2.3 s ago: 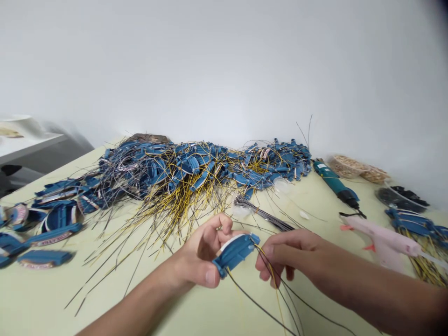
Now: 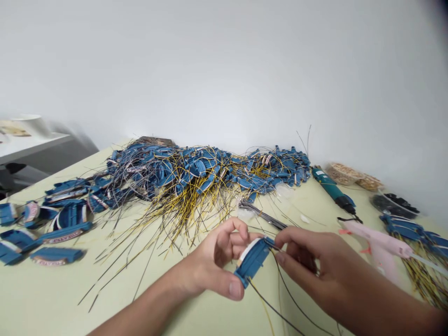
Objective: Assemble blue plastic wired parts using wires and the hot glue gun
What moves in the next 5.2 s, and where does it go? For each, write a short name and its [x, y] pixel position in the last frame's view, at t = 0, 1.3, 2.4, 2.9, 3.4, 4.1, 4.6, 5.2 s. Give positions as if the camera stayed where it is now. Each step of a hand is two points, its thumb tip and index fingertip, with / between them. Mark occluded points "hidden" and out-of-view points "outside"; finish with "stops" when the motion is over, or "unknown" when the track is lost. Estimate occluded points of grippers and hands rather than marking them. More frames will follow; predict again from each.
blue plastic part with yellow and black wires: [254, 259] [255, 257] [254, 253] [256, 256] [237, 209] [248, 179] [249, 188] [266, 200]
left hand: [236, 305]/[242, 242] [236, 286]/[247, 241] [255, 275]/[242, 239] [256, 279]/[243, 240] [217, 221]/[232, 202] unknown
right hand: [276, 256]/[278, 266] [273, 238]/[275, 253] [265, 237]/[273, 245] [269, 234]/[271, 245] [256, 155]/[251, 161] [275, 186]/[284, 150] unknown

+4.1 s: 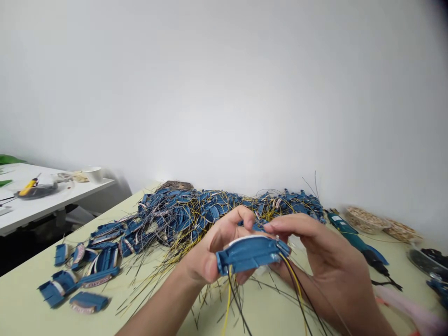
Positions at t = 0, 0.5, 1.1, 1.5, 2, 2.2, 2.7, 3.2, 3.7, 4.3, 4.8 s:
blue plastic part with yellow and black wires: [251, 253] [250, 263] [260, 272] [265, 289] [266, 293] [267, 293] [264, 280] [263, 279] [265, 281] [266, 282] [274, 258]
left hand: [203, 275]/[246, 230] [195, 294]/[247, 233] [217, 321]/[252, 239] outside/[253, 252] outside/[254, 254] outside/[255, 252] outside/[256, 247] [222, 330]/[255, 244] outside/[256, 243] outside/[252, 247] [286, 305]/[261, 237]
right hand: [273, 254]/[272, 235] [278, 261]/[277, 243] [282, 264]/[282, 244] [287, 270]/[289, 251] [288, 271]/[289, 253] [287, 269]/[289, 249] [286, 267]/[292, 249] [285, 266]/[292, 247] [287, 266]/[289, 250] [288, 265]/[290, 250] [311, 227]/[309, 214]

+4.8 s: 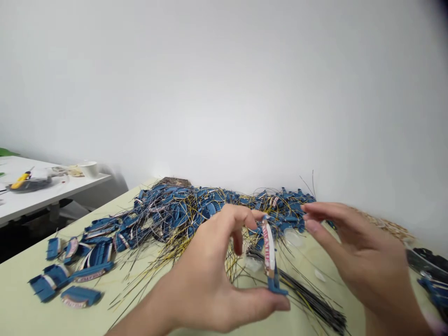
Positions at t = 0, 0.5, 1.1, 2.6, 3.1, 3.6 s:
blue plastic part with yellow and black wires: [271, 256] [274, 248] [268, 247] [247, 219] [278, 208] [262, 334]
left hand: [282, 303]/[258, 234] [273, 263]/[269, 251] [268, 266]/[240, 234] [256, 242]/[231, 190] [301, 237]/[256, 184] outside/[254, 292]
right hand: [309, 225]/[308, 211] [290, 261]/[287, 254] [276, 265]/[266, 263] unknown

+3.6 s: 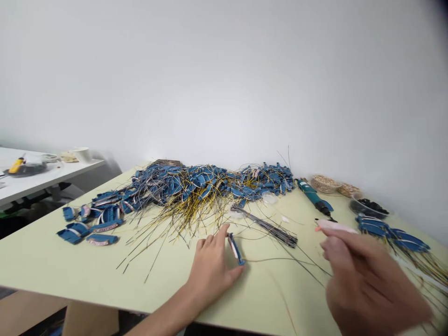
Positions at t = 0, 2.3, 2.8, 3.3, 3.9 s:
blue plastic part with yellow and black wires: [236, 249] [210, 272] stops
thin dark wire with small pale tip: hidden [268, 205] [272, 153] [260, 157] [242, 164]

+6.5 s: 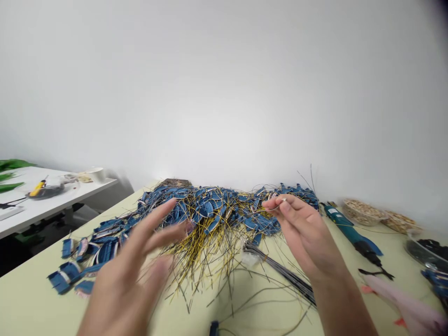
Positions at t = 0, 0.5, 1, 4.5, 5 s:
thin dark wire with small pale tip: [282, 204] [281, 206] hidden [276, 233] [278, 232]
right hand: [281, 203]/[276, 202] [281, 200]/[277, 204] [240, 215]/[236, 217] [275, 188]/[276, 184] [280, 192]/[281, 191]

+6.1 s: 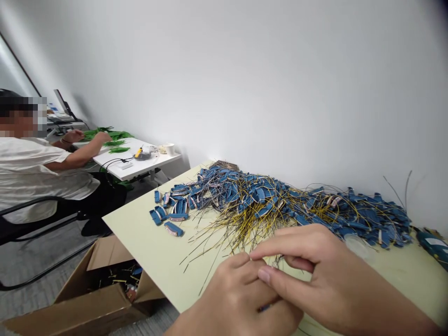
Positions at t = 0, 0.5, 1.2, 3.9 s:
thin dark wire with small pale tip: [311, 236] [270, 265] [272, 225] hidden
left hand: [285, 297]/[279, 323] [279, 296]/[272, 316] outside/[262, 309] unknown
right hand: [263, 273]/[245, 267] [258, 265]/[258, 281] [254, 214]/[259, 225] [279, 208]/[283, 207]

